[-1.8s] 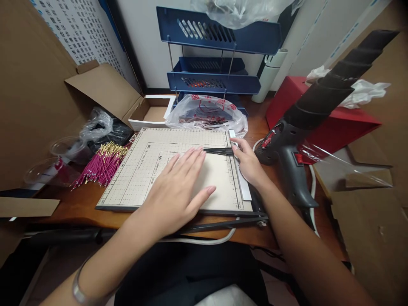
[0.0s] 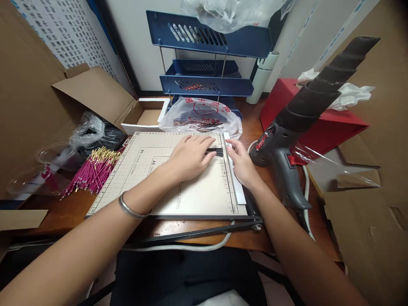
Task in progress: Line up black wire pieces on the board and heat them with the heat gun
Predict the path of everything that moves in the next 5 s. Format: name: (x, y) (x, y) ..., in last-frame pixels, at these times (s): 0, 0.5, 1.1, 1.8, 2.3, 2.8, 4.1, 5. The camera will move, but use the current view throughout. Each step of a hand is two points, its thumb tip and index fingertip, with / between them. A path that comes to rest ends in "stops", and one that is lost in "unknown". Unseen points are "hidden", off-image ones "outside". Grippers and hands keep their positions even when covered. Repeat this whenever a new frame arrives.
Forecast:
left hand: (215, 151)/(214, 141) (213, 146)/(211, 147) (213, 149)/(212, 152) (209, 140)/(210, 144) stops
right hand: (225, 145)/(223, 141) (220, 134)/(220, 128) (223, 135)/(223, 132) (221, 142)/(224, 130) stops

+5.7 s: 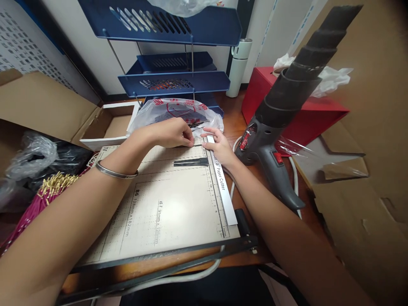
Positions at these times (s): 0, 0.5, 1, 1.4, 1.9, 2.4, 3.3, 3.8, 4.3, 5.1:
black wire piece: (191, 145) (191, 145) (191, 144) (192, 142) (192, 141) (192, 141) (193, 141) (193, 141) (193, 141) (198, 141)
right hand: (201, 145)/(202, 130) (201, 145)/(202, 130) (204, 143)/(205, 130) (201, 141)/(204, 130) (200, 140)/(203, 130) (201, 141)/(203, 131) (201, 140)/(203, 131) (201, 140)/(203, 131) (201, 140)/(203, 131) (204, 137)/(205, 131)

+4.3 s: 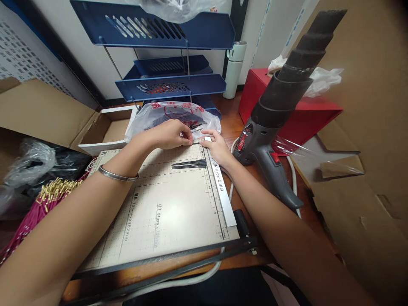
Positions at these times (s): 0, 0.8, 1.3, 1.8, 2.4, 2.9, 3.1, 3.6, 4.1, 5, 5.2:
black wire piece: hidden hidden hidden hidden (186, 152) (188, 150) (189, 149) (190, 148) stops
left hand: (191, 143)/(189, 145) (191, 153)/(191, 155) (192, 157)/(192, 160) (192, 159)/(192, 163) (186, 148)/(188, 153) (187, 147)/(188, 150) (188, 147)/(188, 150) (190, 145)/(191, 148) stops

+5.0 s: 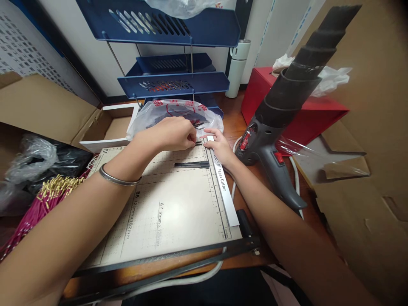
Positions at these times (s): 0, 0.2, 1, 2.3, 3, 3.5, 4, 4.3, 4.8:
left hand: (191, 143)/(192, 145) (191, 143)/(192, 145) (194, 157)/(194, 162) (188, 145)/(190, 150) (190, 144)/(193, 148) stops

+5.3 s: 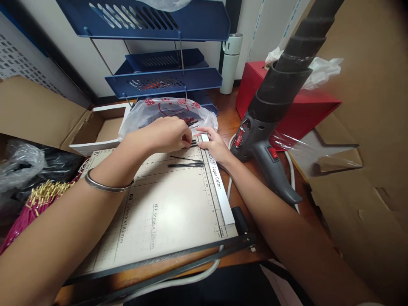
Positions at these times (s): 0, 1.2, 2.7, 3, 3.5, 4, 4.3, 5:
black wire piece: (185, 159) (192, 161) (184, 147) (184, 147) (184, 147) (194, 146) stops
left hand: (187, 144)/(188, 148) (190, 158)/(184, 160) (187, 142)/(187, 144) (187, 142)/(186, 144) (187, 142)/(186, 144) (189, 140)/(188, 142) (192, 157)/(191, 161) (187, 149)/(186, 155)

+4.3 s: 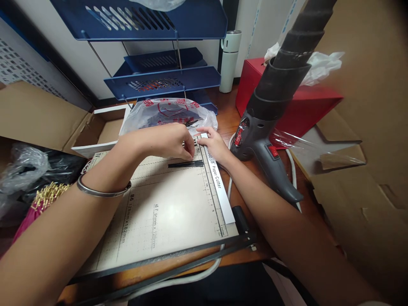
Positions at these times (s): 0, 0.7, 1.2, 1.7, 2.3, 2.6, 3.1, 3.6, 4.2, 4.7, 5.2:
black wire piece: hidden (184, 154) (182, 153) (182, 153) (183, 151) (182, 151) (184, 151) (184, 150) (184, 150) (189, 149) (194, 148)
left hand: (191, 156)/(191, 161) (186, 149)/(186, 155) (185, 148)/(187, 152) (186, 148)/(187, 151) (185, 146)/(186, 150) (185, 146)/(187, 150) (186, 147)/(187, 151) (186, 147)/(187, 152) (186, 147)/(187, 150) (191, 157)/(192, 163) (186, 153)/(187, 158)

